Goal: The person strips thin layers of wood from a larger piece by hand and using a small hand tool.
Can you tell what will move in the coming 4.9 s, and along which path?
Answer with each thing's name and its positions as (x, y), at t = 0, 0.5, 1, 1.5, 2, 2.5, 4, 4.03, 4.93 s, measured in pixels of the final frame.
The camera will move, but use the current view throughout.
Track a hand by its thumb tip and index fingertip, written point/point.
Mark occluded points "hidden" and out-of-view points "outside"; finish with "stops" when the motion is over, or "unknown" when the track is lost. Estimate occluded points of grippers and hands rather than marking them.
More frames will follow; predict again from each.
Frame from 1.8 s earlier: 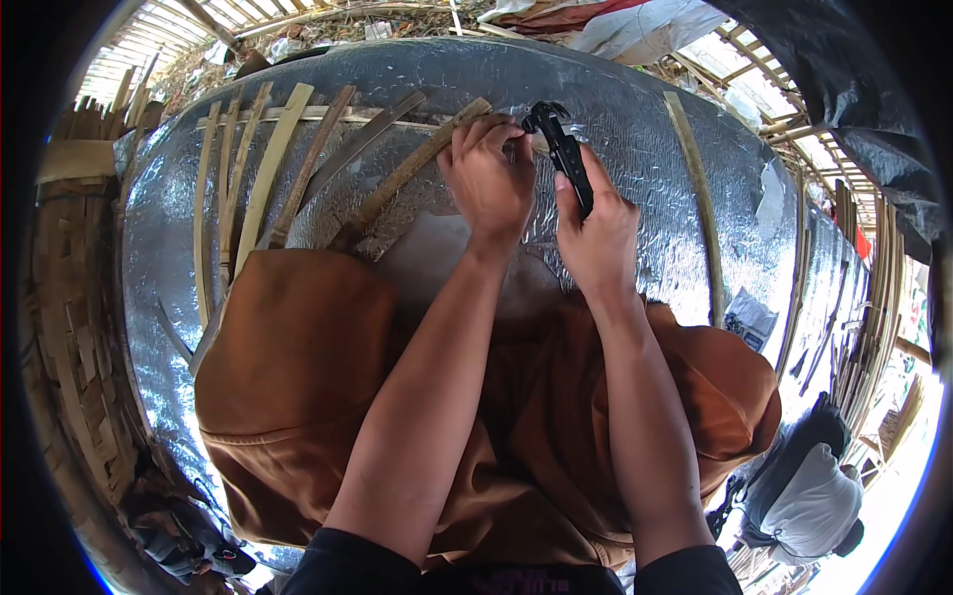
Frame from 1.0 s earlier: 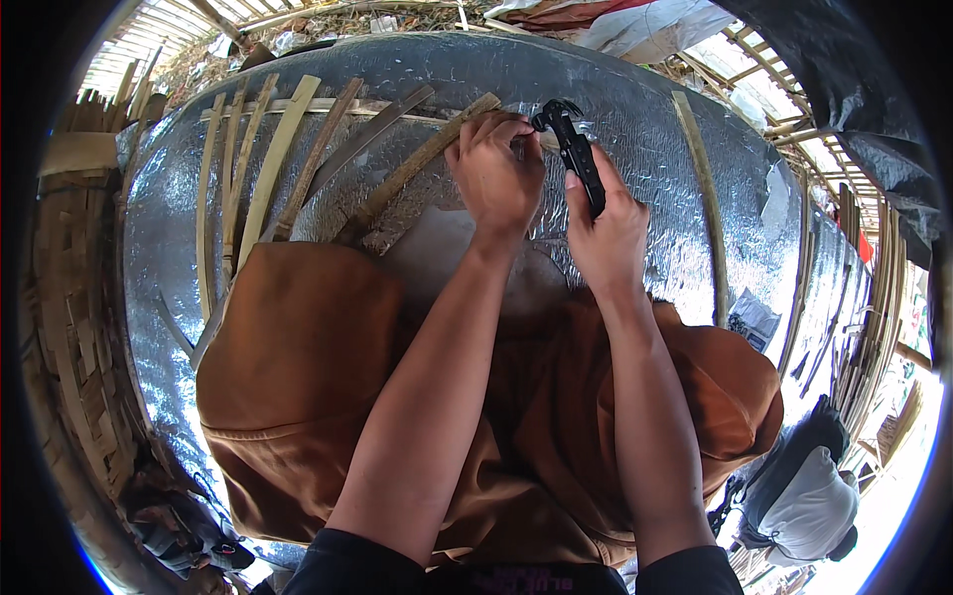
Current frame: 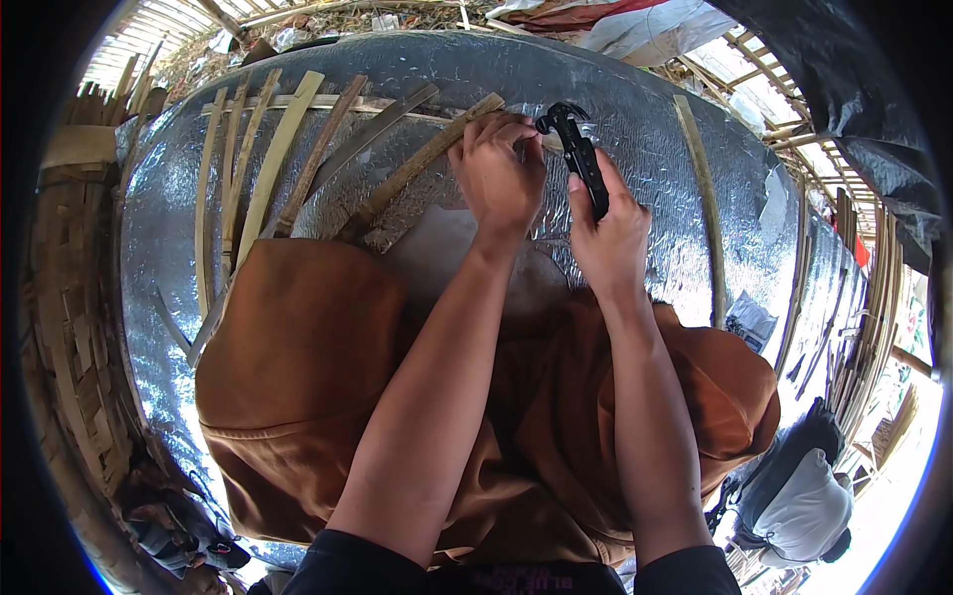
black multi-tool hammer: (581, 156) (584, 156) (577, 164) (597, 153) (604, 157) (487, 130) (512, 148) stops
left hand: (534, 135)/(533, 133) (533, 135)/(534, 134) (534, 136)/(536, 134) (537, 137)/(535, 131) (568, 138)/(556, 135) (488, 152)/(481, 174) (510, 173)/(483, 163) stops
right hand: (579, 182)/(591, 149) (580, 182)/(603, 147) (580, 187)/(607, 150) (591, 179)/(613, 151) (587, 178)/(615, 145) (536, 210)/(552, 137) (536, 141)/(545, 132) stops

